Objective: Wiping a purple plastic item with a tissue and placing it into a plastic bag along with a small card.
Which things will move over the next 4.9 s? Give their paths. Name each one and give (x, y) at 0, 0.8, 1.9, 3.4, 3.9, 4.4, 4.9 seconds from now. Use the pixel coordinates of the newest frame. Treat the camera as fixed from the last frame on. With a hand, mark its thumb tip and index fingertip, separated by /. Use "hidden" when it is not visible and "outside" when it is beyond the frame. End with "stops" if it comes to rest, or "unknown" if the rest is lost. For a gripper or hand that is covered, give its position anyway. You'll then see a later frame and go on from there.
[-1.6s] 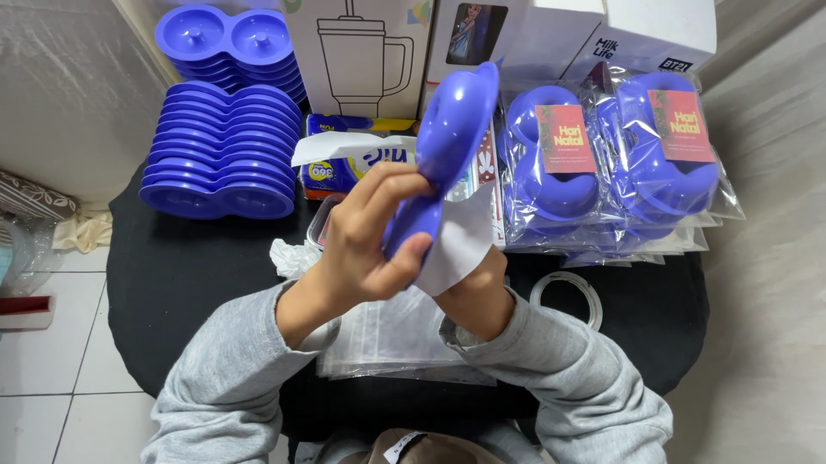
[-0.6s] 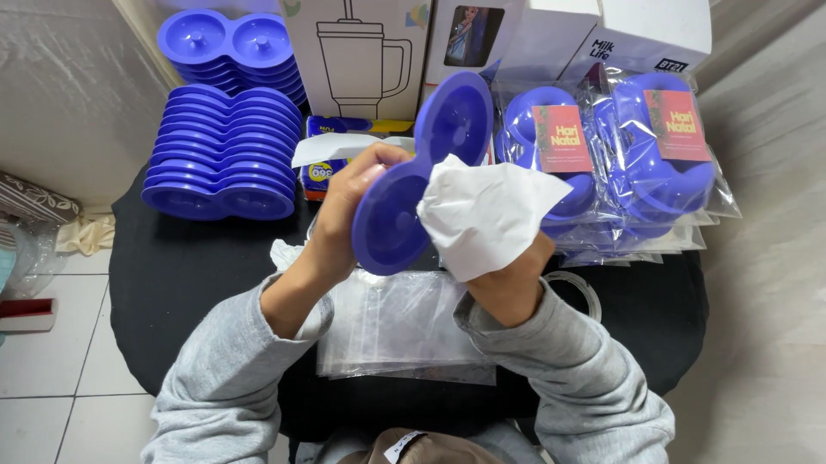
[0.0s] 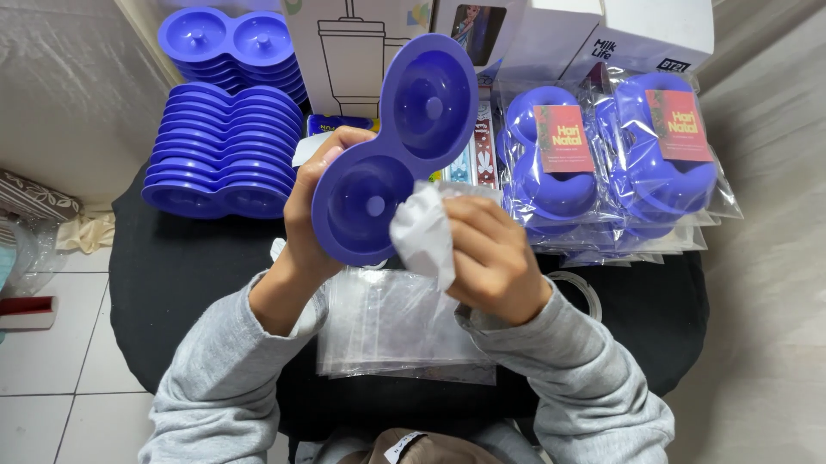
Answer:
purple double donut mold: (396, 152) (387, 147) (398, 164) (425, 232) (414, 212) (397, 174) (444, 124)
white tissue: (426, 232) (377, 239) (481, 200) (491, 212) (548, 192) (425, 222) (455, 208)
left hand: (337, 153)/(386, 169) (323, 151)/(374, 154) (327, 147)/(384, 171) (393, 220)/(421, 234) (362, 187)/(393, 211) (334, 163)/(380, 176) (386, 191)/(428, 170)
right hand: (418, 242)/(430, 249) (392, 250)/(377, 261) (463, 204)/(472, 202) (463, 212)/(483, 192) (523, 175)/(560, 206) (420, 226)/(430, 251) (413, 241)/(425, 233)

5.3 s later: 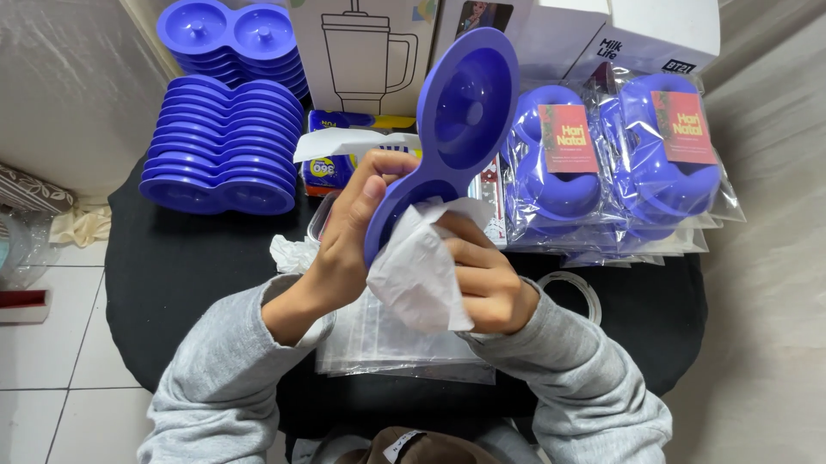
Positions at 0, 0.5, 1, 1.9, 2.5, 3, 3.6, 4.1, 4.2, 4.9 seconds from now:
purple double donut mold: (439, 165) (434, 157) (437, 162) (417, 157) (333, 151) (369, 209) (349, 267) (373, 255) (373, 256) (373, 278)
white tissue: (419, 268) (532, 189) (416, 278) (441, 186) hidden hidden (404, 252) stops
clear plastic bag: (400, 338) (400, 338) (400, 338) (400, 338) (400, 338) (400, 338) (410, 325) (422, 363) (420, 358) (415, 303)
left hand: (364, 178)/(416, 168) (373, 170)/(421, 155) (421, 240)/(429, 170) (352, 166)/(390, 160) (206, 138)/(335, 89) (342, 195)/(354, 201) (332, 261)/(335, 265) (356, 259)/(355, 260) (357, 262)/(347, 266) (387, 260)/(395, 236)
right hand: (406, 291)/(418, 305) (520, 245)/(492, 230) (424, 243)/(437, 182) (456, 214)/(433, 216) (404, 247)/(354, 235) (393, 247)/(381, 229) (411, 387)/(401, 346) (437, 379)/(429, 376) (457, 367)/(448, 364) (504, 251)/(483, 236)

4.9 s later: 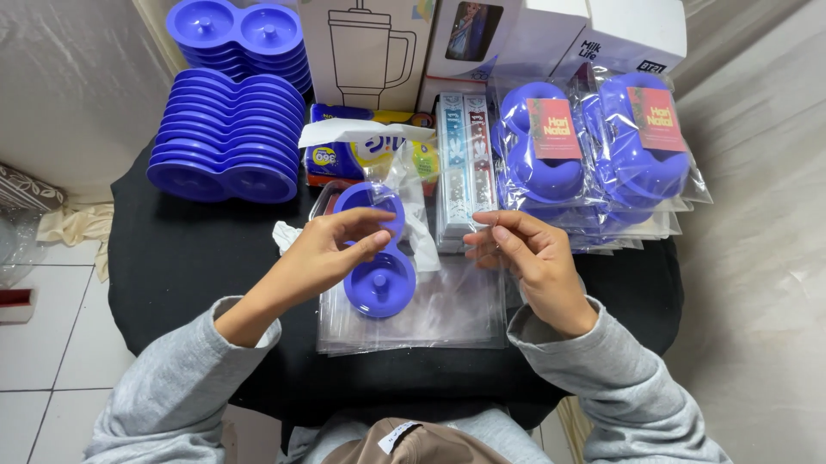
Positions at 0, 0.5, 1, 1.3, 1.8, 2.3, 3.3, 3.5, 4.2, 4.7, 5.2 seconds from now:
clear plastic bag: (419, 258) (433, 262) (440, 244) (423, 255) (400, 226) (375, 238) (394, 284) (399, 276) (357, 231) (336, 212) (291, 145)
left hand: (388, 235)/(394, 216) (428, 247)/(437, 232) (393, 220)/(400, 225) (418, 239)/(421, 242) (419, 221)/(428, 238) (432, 270)/(423, 283) (379, 256)/(377, 256) (387, 262)/(379, 265) (412, 303)/(410, 252) (323, 231)/(259, 185) (312, 161)/(246, 122)
right hand: (496, 227)/(477, 215) (449, 254)/(538, 150) (500, 211)/(507, 206) (429, 227)/(424, 197) (509, 238)/(499, 210) (464, 213)/(468, 192) (483, 228)/(507, 185) (438, 251)/(451, 170) (428, 229)/(423, 226) (444, 236)/(431, 222) (403, 286)/(420, 274)

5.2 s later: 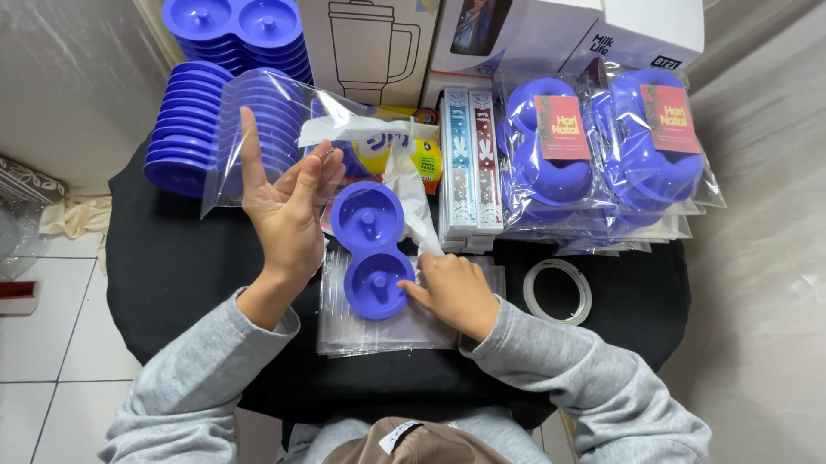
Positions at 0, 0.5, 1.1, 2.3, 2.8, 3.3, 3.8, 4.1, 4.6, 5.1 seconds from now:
purple double donut mold: (373, 251) (429, 261) (430, 271) (453, 244) (446, 255) (452, 234) (439, 225) (404, 207) (402, 211) (390, 211)
clear plastic bag: (290, 144) (264, 135) (334, 173) (325, 175) (348, 194) (354, 188) (355, 193) (359, 189) (363, 191) (372, 193)
left hand: (313, 160)/(245, 119) (263, 143)/(203, 102) (344, 195)/(313, 144) (319, 179)/(307, 142) (334, 190)/(339, 161) (350, 202)/(354, 169) (358, 214)/(338, 160) (339, 205)/(325, 157) (350, 216)/(329, 163) (371, 234)/(369, 200)
right hand: (405, 286)/(423, 273) (480, 266)/(484, 256) (467, 248)/(443, 246) (516, 258)/(492, 251) (501, 288)/(474, 285) (494, 270)/(473, 268) (508, 238)/(502, 216) (471, 257)/(470, 241) (484, 253)/(490, 208) (471, 259)/(467, 240)

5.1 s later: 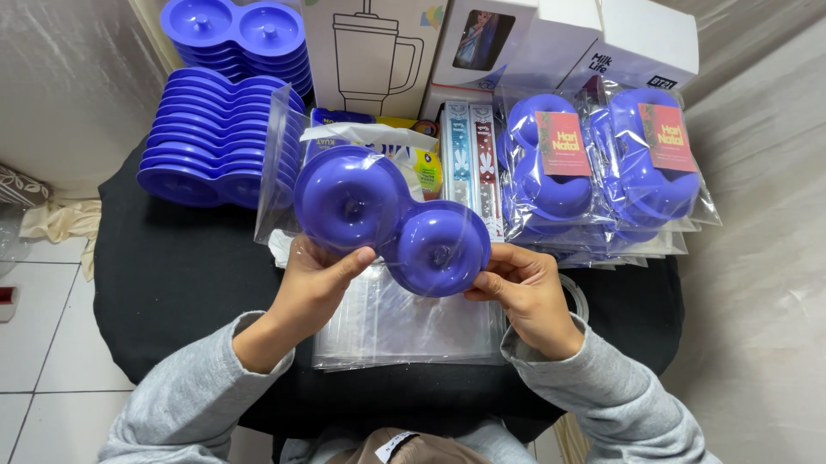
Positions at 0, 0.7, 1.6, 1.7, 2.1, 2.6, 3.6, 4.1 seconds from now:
purple double donut mold: (394, 226) (387, 229) (370, 223) (364, 222) (350, 223) (338, 222) (286, 170) (223, 154)
clear plastic bag: (374, 206) (370, 212) (354, 214) (364, 219) (363, 224) (356, 225) (291, 172) (236, 152)
small red Hari Natal card: hidden hidden hidden hidden hidden hidden (355, 239) (341, 224)
left hand: (373, 247)/(370, 213) (310, 220)/(329, 186) (352, 242)/(355, 218) (365, 245)/(375, 230) (364, 250)/(377, 232) (348, 255)/(380, 222) (303, 220)/(315, 205) (224, 169)/(214, 148)
right hand: (472, 274)/(469, 254) (464, 269)/(458, 254) (448, 265)/(453, 255) (441, 267)/(451, 256) (449, 267)/(452, 255) (442, 253)/(427, 226) (405, 199)/(399, 180) (364, 245)/(364, 219)

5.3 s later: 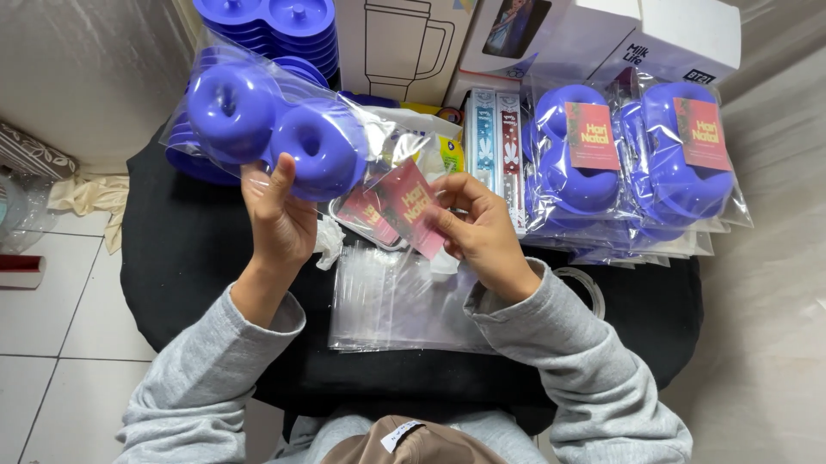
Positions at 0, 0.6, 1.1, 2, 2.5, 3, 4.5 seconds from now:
purple double donut mold: (275, 131) (272, 130) (314, 145) (276, 152) (387, 252) (412, 260) (416, 279)
clear plastic bag: (294, 135) (286, 132) (330, 155) (305, 152) (396, 239) (417, 248) (422, 274)
small red Hari Natal card: (417, 208) (422, 208) (381, 186) (264, 151) (402, 271) (416, 281) (419, 301)
left hand: (283, 149)/(261, 120) (297, 157)/(260, 119) (340, 185)/(306, 144) (284, 180)/(266, 155) (352, 215)/(355, 172) (385, 208)/(385, 206) (393, 233)/(385, 229)
right hand: (427, 206)/(428, 191) (442, 198)/(444, 195) (425, 210)/(427, 202) (409, 254)/(395, 241) (486, 193)/(490, 151) (466, 218)/(495, 188) (476, 236)/(473, 228)

